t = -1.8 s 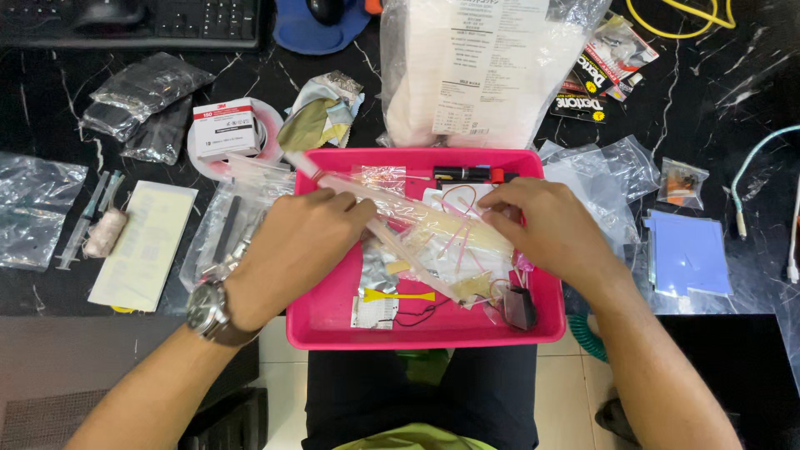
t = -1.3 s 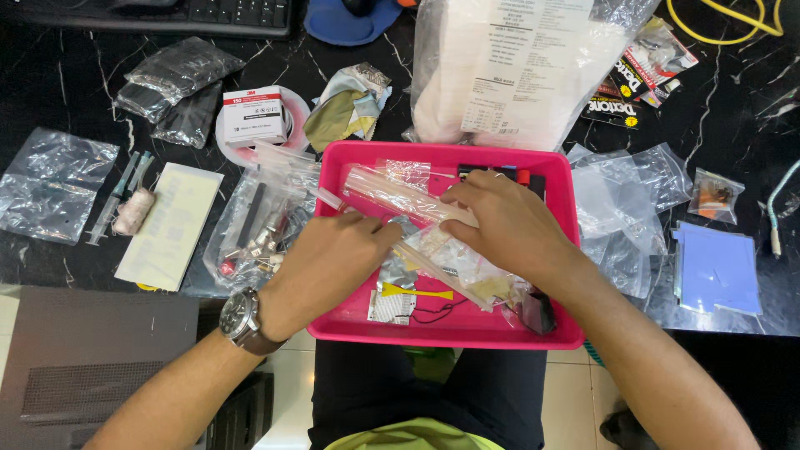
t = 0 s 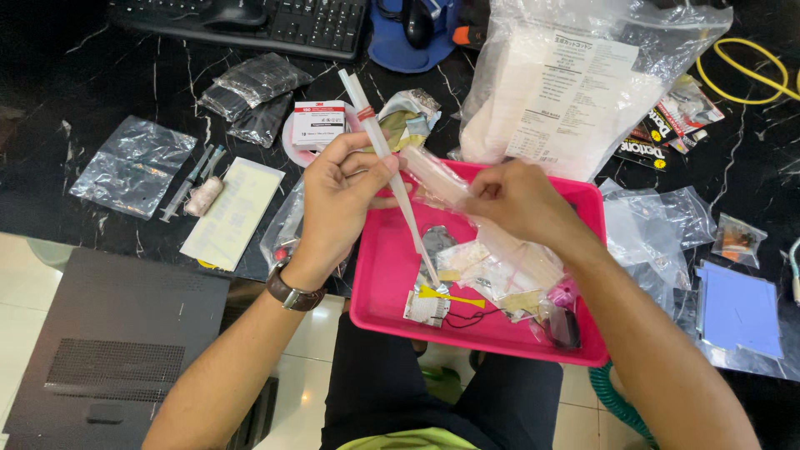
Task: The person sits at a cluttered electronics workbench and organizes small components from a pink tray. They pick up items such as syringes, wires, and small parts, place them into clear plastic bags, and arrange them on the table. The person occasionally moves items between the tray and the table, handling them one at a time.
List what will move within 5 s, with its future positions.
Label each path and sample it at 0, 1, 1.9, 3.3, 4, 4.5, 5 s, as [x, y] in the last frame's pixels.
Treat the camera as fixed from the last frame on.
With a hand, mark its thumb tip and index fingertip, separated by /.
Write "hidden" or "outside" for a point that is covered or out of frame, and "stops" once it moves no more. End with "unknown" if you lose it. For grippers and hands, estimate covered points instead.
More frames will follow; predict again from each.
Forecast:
plastic pack of glue sticks with pink end: [481, 212] [593, 109] [516, 150] [479, 189] [503, 188] [461, 183] [489, 182]
pair of long translucent glue sticks: [390, 169] [436, 152] [496, 148] [483, 183] [507, 180] [459, 176] hidden
red rubber band: [366, 114] [430, 96] [517, 90] [533, 141] [558, 144] [584, 180] [554, 166]
left hand: [396, 160]/[386, 136] [444, 154]/[443, 129] [508, 142]/[506, 116] [509, 179]/[507, 178] [516, 190]/[515, 195] [491, 147]/[499, 160] [558, 180]/[552, 158]
right hand: [463, 209]/[468, 202] [575, 144]/[596, 134] [512, 162]/[518, 149] [545, 143]/[550, 138] [593, 127]/[600, 130] [603, 153]/[604, 162] [561, 164]/[557, 170]

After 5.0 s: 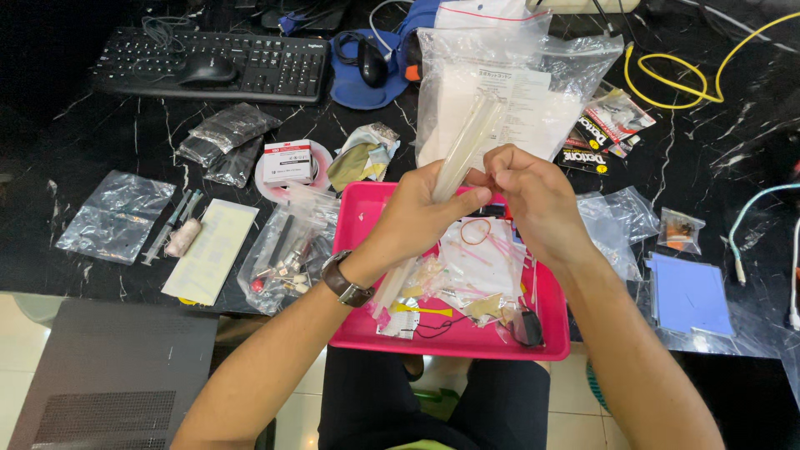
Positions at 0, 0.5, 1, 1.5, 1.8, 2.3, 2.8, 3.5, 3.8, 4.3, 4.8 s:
plastic pack of glue sticks with pink end: [438, 200] [435, 181] [431, 190] [450, 209] [465, 229] [473, 225] [481, 225] [467, 229] [463, 226] [457, 223] [474, 221]
red rubber band: [490, 181] [472, 179] [545, 157] [595, 117] [519, 148] [528, 186] [514, 204] [522, 203] [525, 198] [520, 206] hidden
left hand: [495, 193]/[490, 174] [480, 181]/[475, 178] [463, 183]/[457, 195] [483, 219]/[476, 222] [494, 243]/[474, 245] [476, 219]/[464, 252] [478, 224]/[465, 254] [458, 241]/[461, 254] [458, 235]/[458, 250] [477, 234]/[461, 248] [476, 225]/[480, 230]
right hand: [495, 179]/[494, 185] [472, 190]/[472, 160] [554, 156]/[549, 166] [582, 151]/[582, 108] [571, 142]/[495, 135] [506, 234]/[516, 214] [517, 223]/[517, 214] [508, 232]/[510, 217] [514, 218]/[511, 193] [521, 216]/[500, 203] [515, 214]/[513, 193]

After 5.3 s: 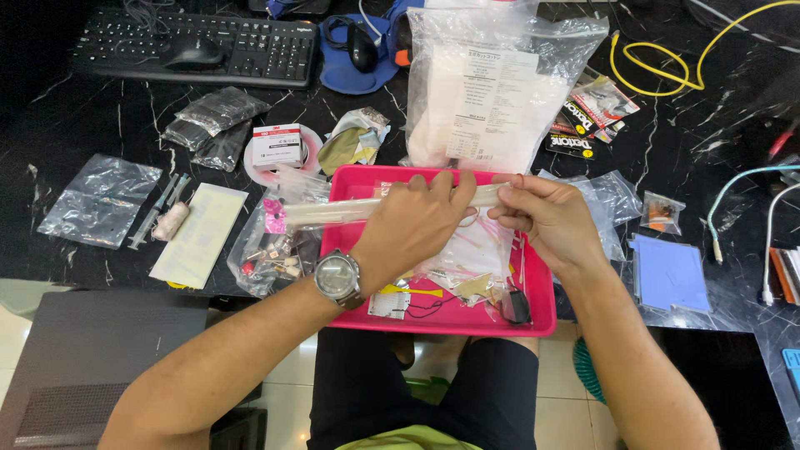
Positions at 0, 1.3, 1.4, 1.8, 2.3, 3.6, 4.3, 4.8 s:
plastic pack of glue sticks with pink end: [381, 209] [434, 151] [425, 142] [399, 200] [455, 172] [506, 171] [300, 208] [29, 188]
red rubber band: hidden [457, 154] [455, 147] [486, 183] [466, 167] [520, 167] [328, 122] [46, 107]
left hand: [462, 203]/[462, 176] [443, 160]/[445, 146] [437, 143]/[442, 141] [471, 194]/[478, 162] [470, 187]/[463, 165] [498, 200]/[498, 164] [302, 211]/[297, 182] [47, 180]/[33, 158]
right hand: [503, 193]/[498, 182] [561, 215]/[542, 246] [603, 209]/[577, 232] [598, 217]/[530, 137] [520, 268]/[518, 278] [508, 188]/[511, 170] [327, 139]/[329, 145] [132, 150]/[133, 136]

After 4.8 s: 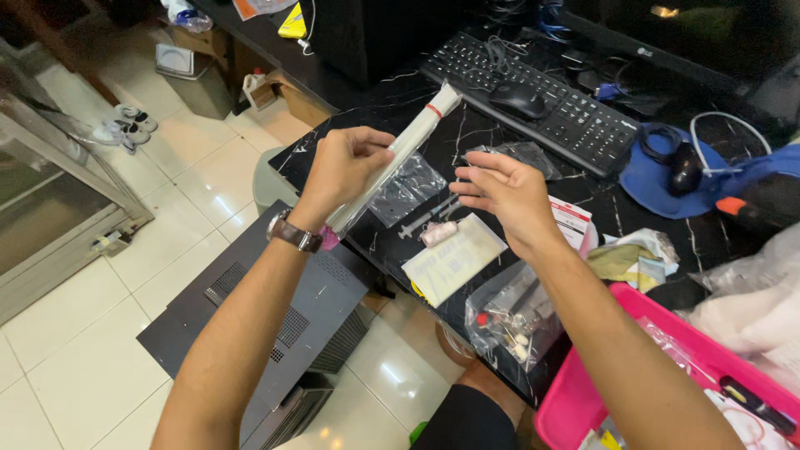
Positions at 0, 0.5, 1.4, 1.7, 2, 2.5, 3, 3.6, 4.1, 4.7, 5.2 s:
plastic pack of glue sticks with pink end: [390, 162] [419, 181] [429, 185] stops
red rubber band: [434, 110] [464, 143] [469, 149] stops
silvery anti-static bag: [406, 190] [406, 190] [382, 146] stops
thin red-brown rubber band: [745, 424] [745, 424] [745, 424] [745, 424] [745, 424] [745, 424] [765, 422] [794, 420] outside outside hidden
left hand: [392, 158]/[395, 137] [428, 170]/[429, 159] [363, 133]/[357, 120] [372, 122]/[360, 104] [537, 253]/[539, 234] [720, 415]/[724, 415] [722, 404]/[731, 409] [785, 413]/outside outside outside outside
right hand: [470, 172]/[469, 157] [481, 175]/[477, 167] [434, 195]/[414, 181] [506, 221]/[490, 197] [746, 339]/[736, 314] [790, 448]/[784, 432] [733, 440]/[736, 430] outside outside outside outside

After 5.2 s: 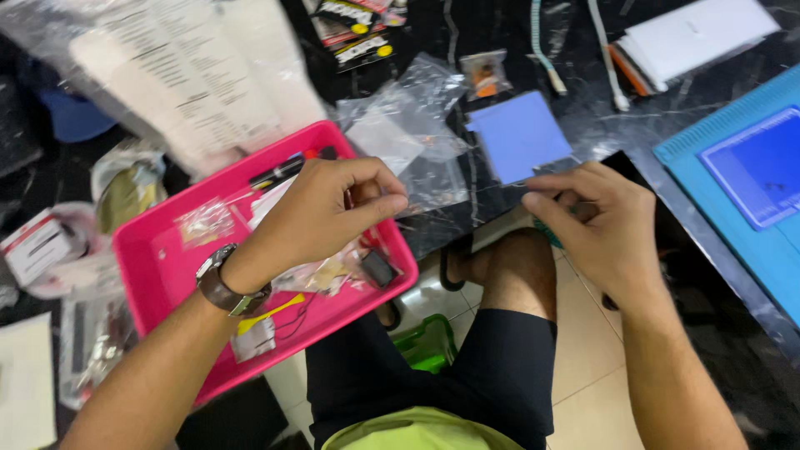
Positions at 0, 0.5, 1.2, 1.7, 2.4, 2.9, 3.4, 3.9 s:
small clear zip bag with white label: hidden [300, 263] [290, 235] [233, 241] [164, 231] [260, 200] [392, 127] [329, 138]
small zip bag with yellow handwritten label: hidden [338, 267] [275, 264] [273, 274] stops
left hand: [405, 202]/[400, 208] [334, 280]/[333, 246] [276, 252]/[286, 241] [245, 244]/[245, 217] [223, 209]/[229, 197] [279, 213]/[280, 187] [279, 214]/[281, 195] [283, 262]/[280, 260]
right hand: [527, 195]/[527, 186] [359, 253]/[355, 249] [349, 219]/[347, 222] [307, 201]/[314, 208] [291, 232]/[296, 229] [338, 187]/[341, 179] [419, 117]/[422, 104] [299, 272]/[293, 248]

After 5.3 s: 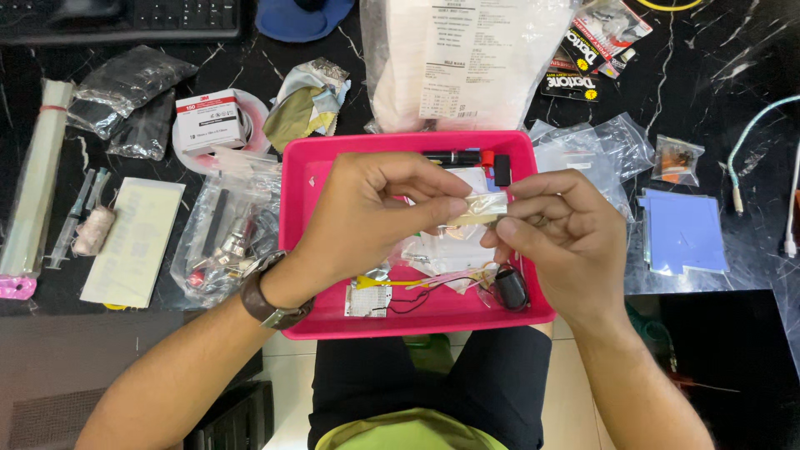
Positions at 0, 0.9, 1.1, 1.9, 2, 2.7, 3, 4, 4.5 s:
small zip bag with yellow handwritten label: [476, 212] [500, 260] [495, 233] [482, 216] [479, 214] [476, 221] [466, 218] [355, 242] [356, 252]
left hand: [464, 207]/[466, 191] [460, 261]/[484, 223] [460, 254]/[486, 217] [456, 194]/[470, 180] [457, 191]/[464, 159] [463, 205]/[467, 177] [452, 199]/[458, 176] [333, 229]/[329, 216] [323, 244]/[329, 246]
right hand: [499, 222]/[513, 197] [517, 253]/[544, 227] [517, 243]/[540, 226] [505, 240]/[525, 215] [500, 241]/[520, 215] [505, 213]/[528, 198] [496, 208]/[525, 185] [396, 247]/[382, 197] [396, 246]/[397, 250]

